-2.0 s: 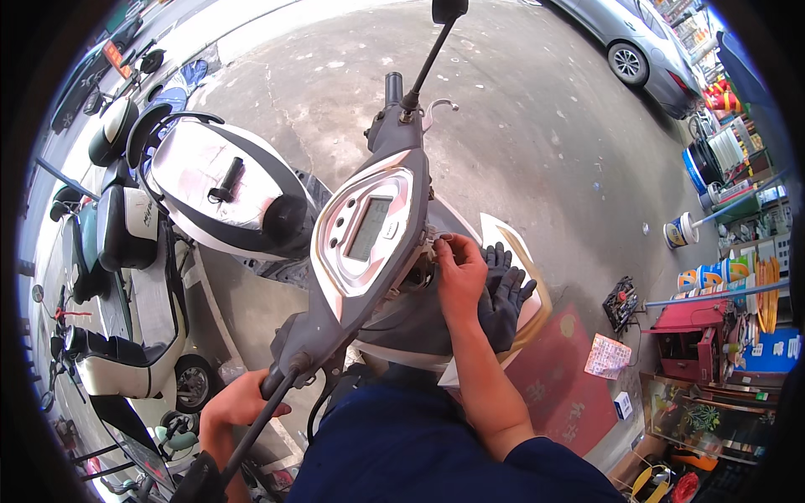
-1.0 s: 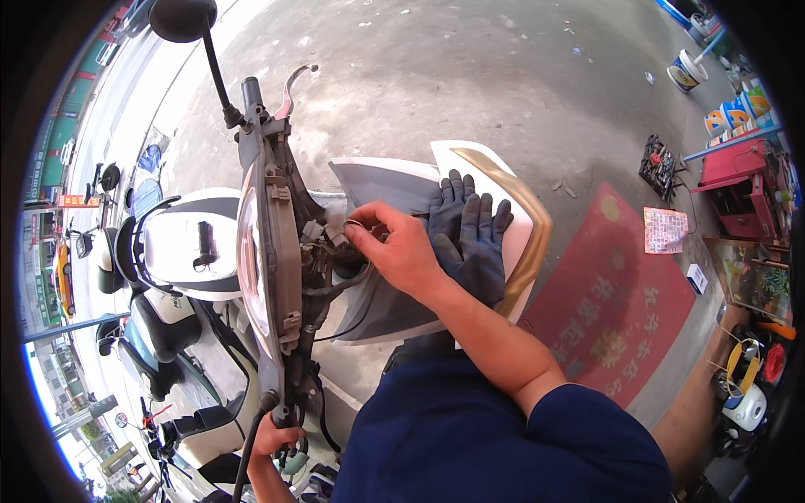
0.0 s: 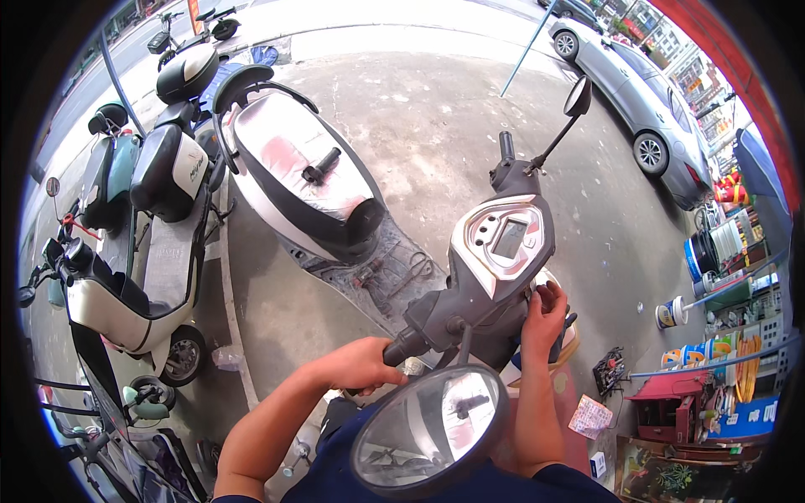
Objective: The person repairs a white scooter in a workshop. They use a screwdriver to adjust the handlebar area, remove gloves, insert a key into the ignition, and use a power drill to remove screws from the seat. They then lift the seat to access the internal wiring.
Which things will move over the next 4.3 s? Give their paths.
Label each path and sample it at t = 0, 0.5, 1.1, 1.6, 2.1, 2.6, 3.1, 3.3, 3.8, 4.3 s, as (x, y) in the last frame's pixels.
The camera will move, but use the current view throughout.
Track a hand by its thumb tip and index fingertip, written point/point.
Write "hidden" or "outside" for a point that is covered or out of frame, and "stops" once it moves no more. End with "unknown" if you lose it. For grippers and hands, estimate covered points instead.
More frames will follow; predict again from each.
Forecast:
loose black throttle grip: (323, 165) (323, 165) (323, 165) (323, 165) (323, 165) (323, 165) (327, 165) (330, 166) (360, 287) (395, 272)
black handlebar throttle grip: (398, 351) (396, 352) (382, 354) (376, 337) (380, 364) (376, 358) stops
left hand: (405, 380)/(392, 370) (408, 384)/(400, 379) (390, 402)/(375, 401) (394, 401)/(377, 395) (372, 361)/(364, 369) (306, 187)/(305, 192) (252, 185)/(251, 188) (248, 179)/(250, 183) (239, 163)/(242, 174) (239, 155)/(238, 175)
right hand: (535, 295)/(547, 284) (399, 400)/(399, 397) (364, 368)/(366, 369) (363, 426)/(362, 410) (368, 390)/(367, 399) (372, 404)/(367, 393) (304, 200)/(320, 182) (311, 196)/(320, 184) (349, 298)/(363, 299) (375, 300)/(382, 304)

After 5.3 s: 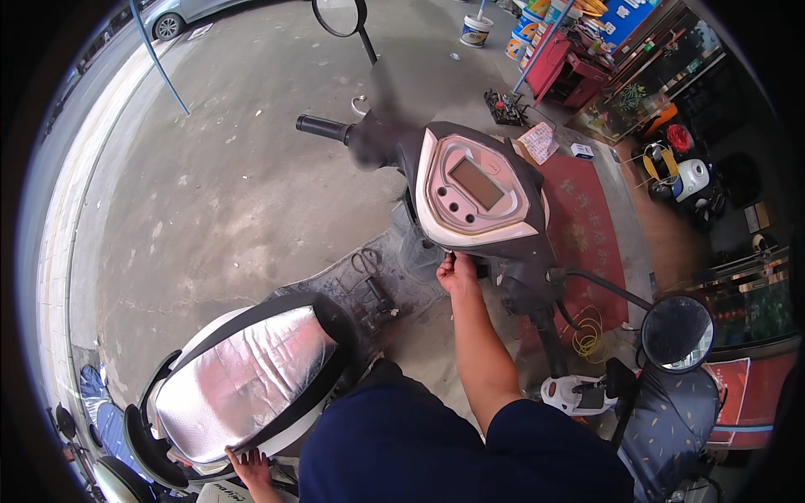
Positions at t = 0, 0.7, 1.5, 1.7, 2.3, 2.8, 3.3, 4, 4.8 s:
scooter seat with silver cover: (249, 377) (202, 380) (418, 241) (423, 238) (405, 245) stops
ignition key: (450, 257) (476, 249) hidden hidden hidden hidden hidden hidden hidden
left hand: (224, 449)/(244, 446) (248, 457)/(240, 444) (289, 449)/(291, 451) (301, 460)/(307, 468) (322, 472)/(326, 481) (323, 472)/(323, 477) (335, 450)/(335, 459) (314, 363)/(307, 349) (274, 369)/(263, 363)
right hand: (457, 245)/(454, 255) (468, 269)/(459, 282) (463, 286)/(448, 282) (474, 280)/(465, 277) (452, 383)/(453, 384) (452, 404)/(453, 403) (497, 417)/(495, 418) (508, 443)/(507, 444) (475, 433)/(474, 433)

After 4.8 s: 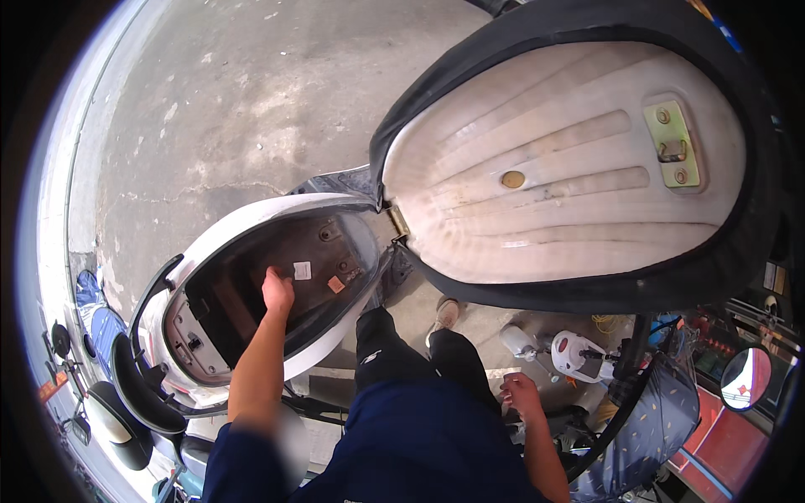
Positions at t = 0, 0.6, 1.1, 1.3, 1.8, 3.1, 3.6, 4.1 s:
left hand: (293, 278)/(281, 270) (396, 316)/(386, 325) (505, 302)/(499, 311) (525, 283)/(520, 291) (614, 134)/(610, 137) (625, 44)/(624, 45) (644, 91)/(639, 89) (642, 103)/(640, 102)
right hand: (507, 379)/(504, 378) (535, 338)/(530, 337) (605, 283)/(598, 286) (608, 290)/(604, 292) (635, 265)/(635, 267) (678, 113)/(676, 115) (649, 56)/(647, 55) (645, 31)/(642, 30)

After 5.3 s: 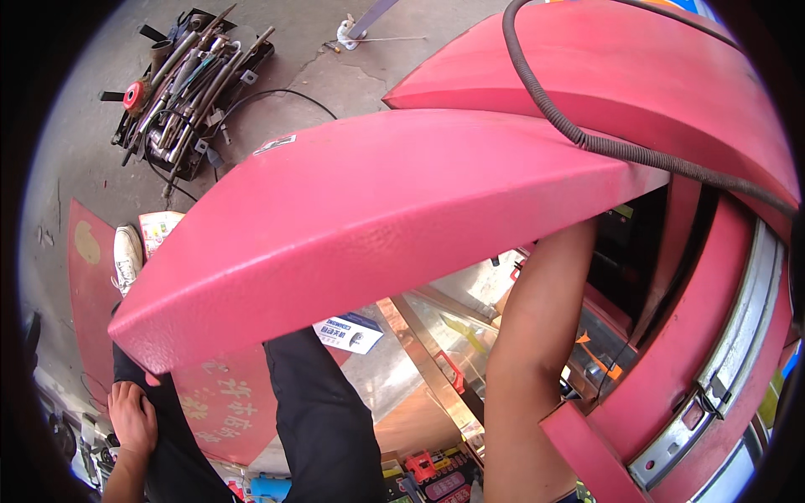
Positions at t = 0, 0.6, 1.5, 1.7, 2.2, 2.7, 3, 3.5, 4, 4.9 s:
red and black cordless impact driver: hidden (530, 239) (115, 373) (109, 349) (117, 345) (131, 346) (120, 427) hidden hidden hidden
long metal socket bit: hidden hidden hidden hidden hidden (214, 102) (136, 282) hidden hidden hidden
left hand: (141, 399)/(139, 398) (136, 402)/(135, 402) (107, 365)/(122, 347) (108, 335)/(114, 324) (120, 345)/(125, 334) (139, 351)/(138, 329) (126, 436)/(118, 405) unknown
right hand: (630, 121)/(615, 103) (579, 267)/(569, 246) (183, 423)/(190, 387) (193, 315)/(208, 299) (228, 99)/(240, 105) (215, 111)/(216, 121) (150, 298)/(164, 285) unknown

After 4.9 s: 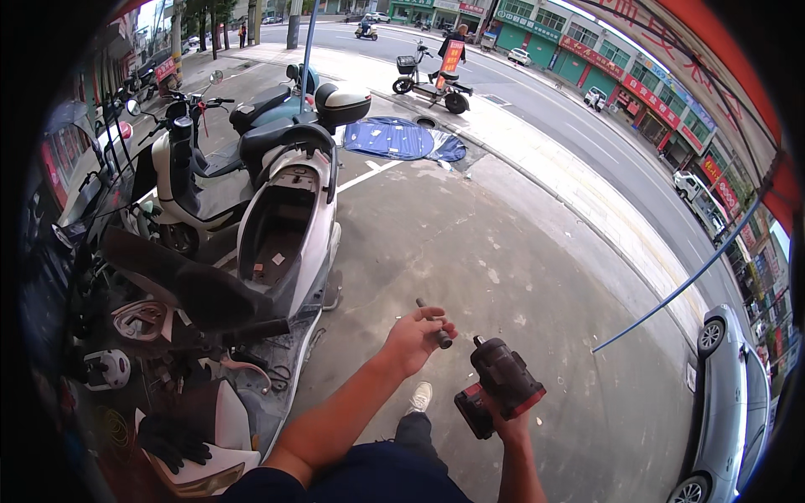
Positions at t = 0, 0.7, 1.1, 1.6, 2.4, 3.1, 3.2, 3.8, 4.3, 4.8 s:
red and black cordless impact driver: (499, 384) (411, 205) (384, 171) (355, 155) (348, 162) (328, 152) (329, 152) (308, 147) (298, 150) (299, 149)
long metal socket bit: (434, 323) (356, 190) (333, 161) (323, 159) hidden hidden hidden (283, 168) stops
left hand: (437, 323)/(439, 313) (362, 190)/(360, 189) (341, 162)/(337, 167) (322, 156)/(318, 159) (316, 175)/(319, 172) (300, 278)/(294, 278) (299, 278)/(295, 279) (300, 316)/(301, 320) (302, 250)/(300, 252) (321, 190)/(320, 191)
right hand: (481, 394)/(492, 375) (406, 218)/(395, 201) (380, 178)/(377, 178) (354, 160)/(352, 161) (344, 168)/(339, 168) (327, 158)/(324, 159) (327, 158)/(325, 159) (303, 153)/(305, 152) (295, 158)/(296, 156) (293, 158)/(295, 156)

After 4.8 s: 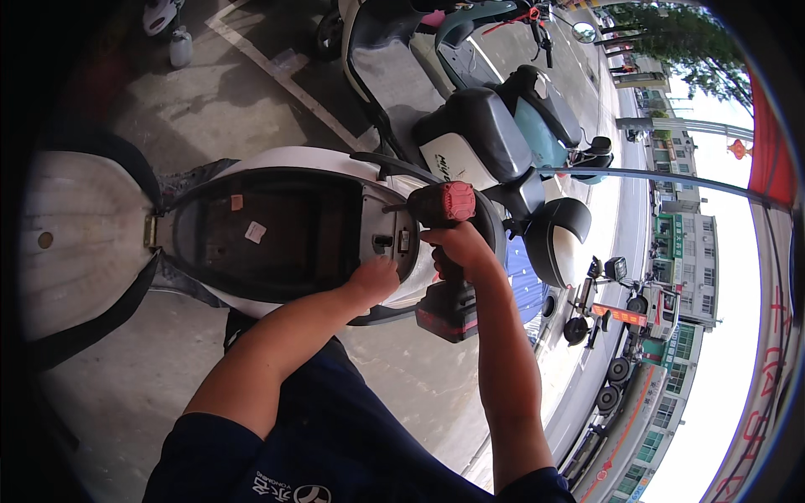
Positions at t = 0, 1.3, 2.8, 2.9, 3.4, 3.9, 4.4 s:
red and black cordless impact driver: (447, 245) (443, 250) (479, 268) (477, 269) (438, 263) (438, 257) (276, 223)
long metal socket bit: (395, 207) (395, 207) (429, 204) (427, 202) (385, 200) (375, 177) (229, 209)
left hand: (387, 282)/(385, 279) (376, 279)/(372, 274) (393, 211)/(392, 204) (394, 210)/(393, 204) (305, 241)/(302, 239) (385, 200)/(384, 198) (235, 260)/(232, 250)
right hand: (425, 238)/(432, 239) (424, 239)/(430, 240) (467, 265)/(469, 262) (466, 265)/(468, 262) (420, 260)/(422, 246) (419, 253)/(423, 245) (256, 228)/(264, 228)

